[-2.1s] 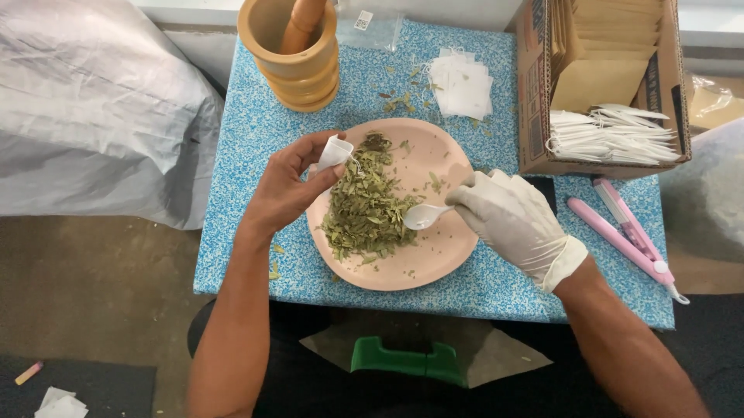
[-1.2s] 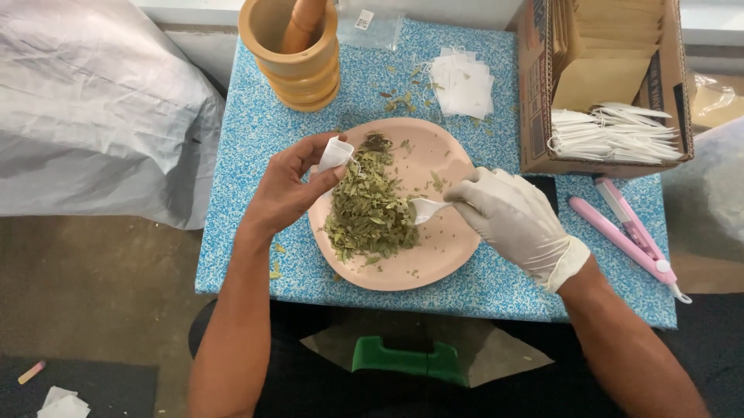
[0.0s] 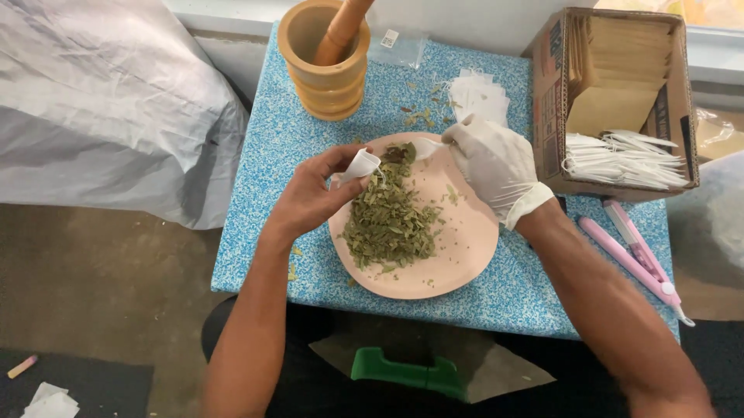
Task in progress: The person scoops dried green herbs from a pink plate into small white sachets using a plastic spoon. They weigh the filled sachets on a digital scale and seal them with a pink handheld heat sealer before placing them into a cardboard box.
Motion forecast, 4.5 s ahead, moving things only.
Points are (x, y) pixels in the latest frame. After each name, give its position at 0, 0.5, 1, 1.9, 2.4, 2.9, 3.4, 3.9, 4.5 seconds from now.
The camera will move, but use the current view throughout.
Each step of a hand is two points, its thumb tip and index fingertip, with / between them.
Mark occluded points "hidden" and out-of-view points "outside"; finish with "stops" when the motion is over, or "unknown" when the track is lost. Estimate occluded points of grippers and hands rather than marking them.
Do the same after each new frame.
white plastic spoon: (435, 146) (465, 156) (457, 251) (473, 212) (471, 201) (447, 196) (473, 189) (437, 273) (431, 243)
small white sachet: (359, 166) (357, 165) (362, 167) (380, 195) (402, 217) (401, 215) (377, 189) (365, 177) (364, 180)
left hand: (369, 182)/(369, 148) (367, 181)/(368, 147) (373, 186)/(372, 153) (382, 213)/(393, 171) (405, 235)/(418, 196) (402, 233)/(417, 187) (386, 209)/(393, 167) (381, 196)/(378, 151) (381, 198)/(375, 154)
right hand: (451, 148)/(451, 139) (487, 157)/(484, 153) (479, 242)/(475, 241) (492, 210)/(484, 206) (499, 200)/(484, 192) (493, 179)/(472, 187) (492, 190)/(498, 179) (458, 267)/(456, 264) (455, 245)/(443, 237)

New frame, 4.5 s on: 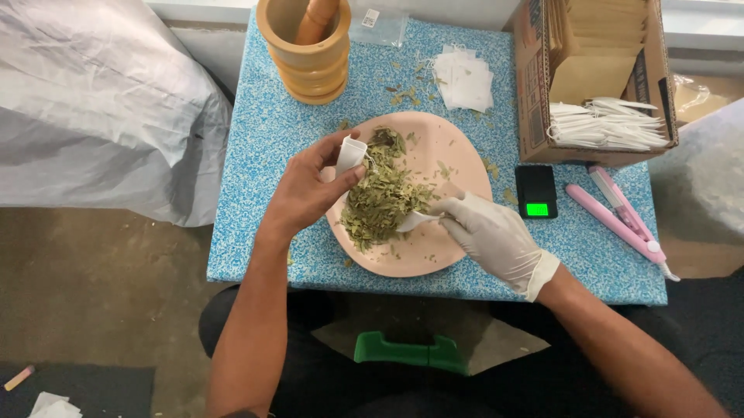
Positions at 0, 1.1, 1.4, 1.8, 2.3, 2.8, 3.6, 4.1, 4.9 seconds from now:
white plastic spoon: (421, 217) (454, 186) (463, 174) (460, 165) (452, 161) (459, 162) (427, 114) (435, 251) (416, 225)
small white sachet: (350, 156) (362, 172) (380, 191) (398, 196) (400, 193) (395, 187) (345, 165) (344, 161) (350, 174)
left hand: (367, 173)/(359, 129) (375, 191)/(376, 140) (389, 210)/(396, 157) (404, 215)/(410, 159) (405, 212)/(404, 161) (403, 206)/(402, 156) (359, 183)/(356, 138) (359, 181)/(353, 136) (362, 195)/(360, 142)
right hand: (444, 217)/(433, 211) (481, 186)/(470, 183) (493, 176)/(478, 165) (492, 170)/(476, 158) (484, 164)/(476, 155) (493, 169)/(479, 157) (446, 112)/(438, 107) (457, 242)/(448, 237) (438, 226)/(428, 220)

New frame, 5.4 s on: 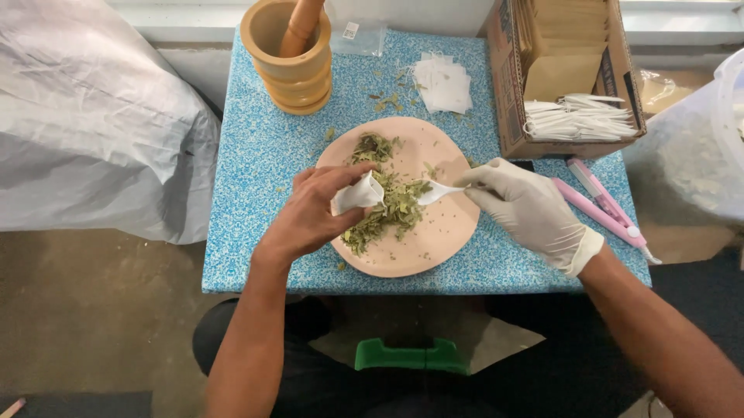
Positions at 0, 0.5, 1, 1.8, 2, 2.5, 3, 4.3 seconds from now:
white plastic spoon: (443, 190) (437, 183) (424, 185) (429, 149) (439, 166) (418, 192) (447, 202) (447, 202)
small white sachet: (358, 194) (378, 205) (381, 204) (374, 191) (372, 179) (385, 179) (413, 171) (435, 166)
left hand: (370, 213)/(375, 158) (386, 223)/(393, 169) (386, 221)/(396, 167) (387, 207)/(389, 159) (390, 192)/(378, 133) (401, 189)/(375, 130) (406, 187)/(393, 142) (416, 176)/(419, 166)
right hand: (470, 190)/(457, 182) (467, 181)/(450, 170) (457, 169)/(456, 181) (472, 142)/(455, 141) (468, 175)/(465, 163) (428, 198)/(432, 178) (437, 167)/(436, 163) (440, 193)/(446, 180)

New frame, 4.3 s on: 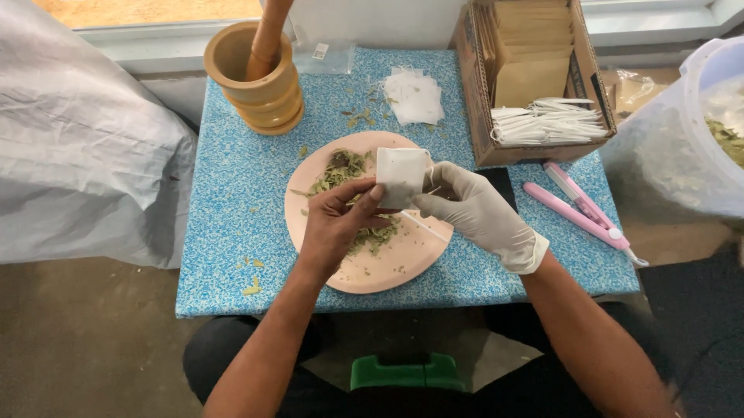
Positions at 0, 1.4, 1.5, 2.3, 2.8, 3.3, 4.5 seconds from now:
small white sachet: (401, 178) (484, 191) (484, 191) (468, 195) (482, 192) (474, 193) (376, 179)
left hand: (379, 189)/(385, 178) (297, 167)/(305, 156) (299, 166)/(307, 156) (294, 156)/(303, 146) (275, 154)/(282, 145) (303, 144)/(311, 136) (354, 178)/(362, 168)
right hand: (408, 205)/(414, 191) (536, 172)/(518, 154) (534, 175)/(518, 156) (471, 225)/(472, 189) (566, 149)/(545, 136) (485, 211)/(485, 175) (387, 188)/(393, 139)

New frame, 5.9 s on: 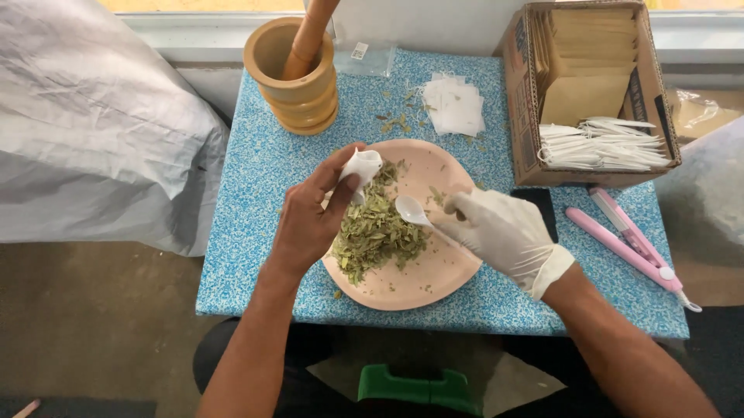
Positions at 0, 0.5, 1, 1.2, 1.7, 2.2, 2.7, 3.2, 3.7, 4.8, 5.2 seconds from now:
white plastic spoon: (429, 224) (449, 191) (431, 220) (430, 224) (462, 199) (452, 214) (437, 214) (466, 174) (425, 219) (436, 229) (436, 229)
small white sachet: (362, 170) (350, 175) (344, 193) (352, 207) (380, 231) (395, 234) (409, 225) (383, 199) (377, 191) (424, 188) (442, 193)
left hand: (356, 179)/(361, 142) (335, 174)/(355, 147) (360, 200)/(359, 162) (378, 234)/(370, 169) (396, 258)/(402, 195) (406, 259)/(416, 200) (408, 253)/(425, 196) (399, 221)/(394, 187) (396, 212)/(378, 172) (404, 194)/(406, 185) (409, 197)/(413, 176)
right hand: (437, 220)/(448, 209) (464, 193)/(463, 189) (449, 215)/(448, 216) (443, 222)/(443, 220) (474, 200)/(462, 188) (468, 214)/(448, 202) (477, 204)/(452, 202) (481, 181)/(482, 171) (439, 231)/(447, 218) (451, 186)/(447, 177) (456, 205)/(457, 192)

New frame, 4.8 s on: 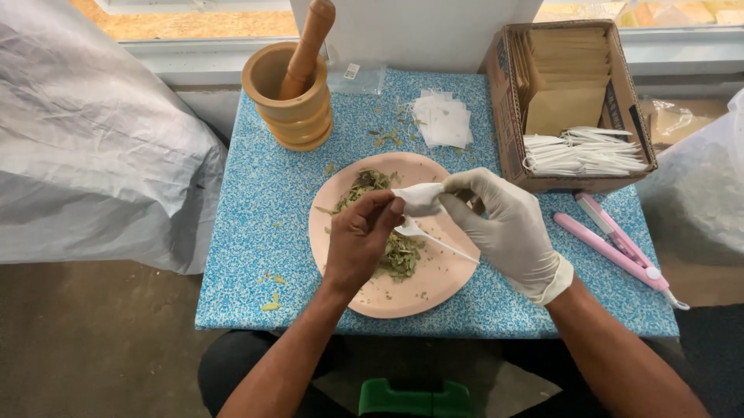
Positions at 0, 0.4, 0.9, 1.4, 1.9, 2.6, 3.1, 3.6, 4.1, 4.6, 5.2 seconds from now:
small white sachet: (418, 199) (436, 203) (505, 211) (512, 217) (512, 217) (512, 217) (512, 217) (494, 214) (509, 183) (423, 203) (372, 179)
left hand: (400, 204)/(402, 196) (405, 207)/(408, 188) (288, 170)/(294, 160) (336, 172)/(342, 165) (342, 154)/(348, 149) (343, 153)/(351, 152) (347, 153)/(351, 150) (325, 152)/(332, 147) (368, 172)/(373, 163) (421, 209)/(397, 168) (353, 172)/(362, 164)
right hand: (445, 196)/(441, 187) (450, 215)/(451, 202) (524, 223)/(524, 213) (579, 109)/(551, 103) (528, 122)/(524, 113) (528, 156)/(526, 156) (524, 180)/(523, 188) (509, 236)/(510, 208) (529, 181)/(534, 178) (441, 208)/(440, 202) (439, 241)/(451, 234)

